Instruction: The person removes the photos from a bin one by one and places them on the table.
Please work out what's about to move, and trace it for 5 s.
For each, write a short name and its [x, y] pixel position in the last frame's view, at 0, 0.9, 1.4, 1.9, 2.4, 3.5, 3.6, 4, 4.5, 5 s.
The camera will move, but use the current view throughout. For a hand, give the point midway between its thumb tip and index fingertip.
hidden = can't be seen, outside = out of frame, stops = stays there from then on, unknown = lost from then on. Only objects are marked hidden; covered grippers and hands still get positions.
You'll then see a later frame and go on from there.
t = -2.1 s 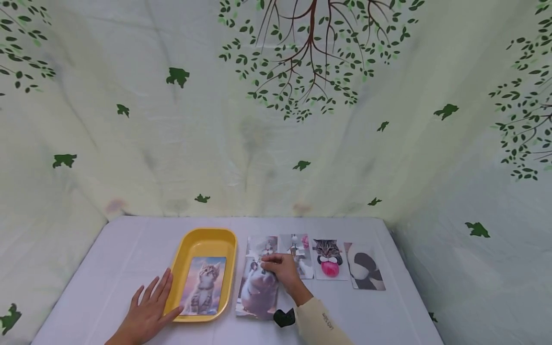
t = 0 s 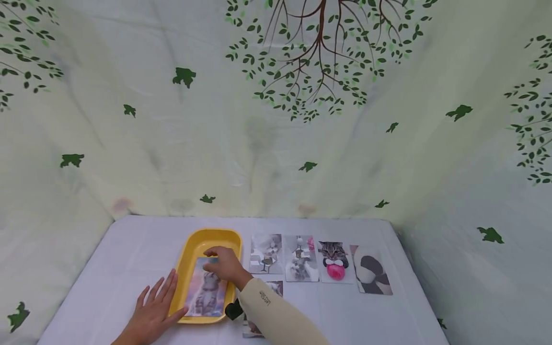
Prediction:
pastel kitten photo: [207, 287] [204, 290] [203, 291] [212, 272] [250, 256] [309, 317] [308, 318] stops
right hand: [196, 259] [195, 259] [192, 266] [207, 244] [248, 228] [297, 286] [296, 288] [294, 290] [278, 284] [217, 257]

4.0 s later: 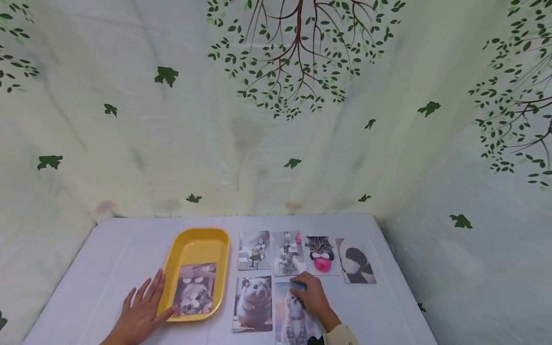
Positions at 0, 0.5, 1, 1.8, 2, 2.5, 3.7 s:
pinkish fluffy animal photo: [194, 288] [194, 288] [194, 288] [194, 288] [192, 289] [187, 289] [226, 257]
right hand: [282, 284] [266, 279] [204, 255] [185, 264] [185, 267] [178, 270] [224, 234]

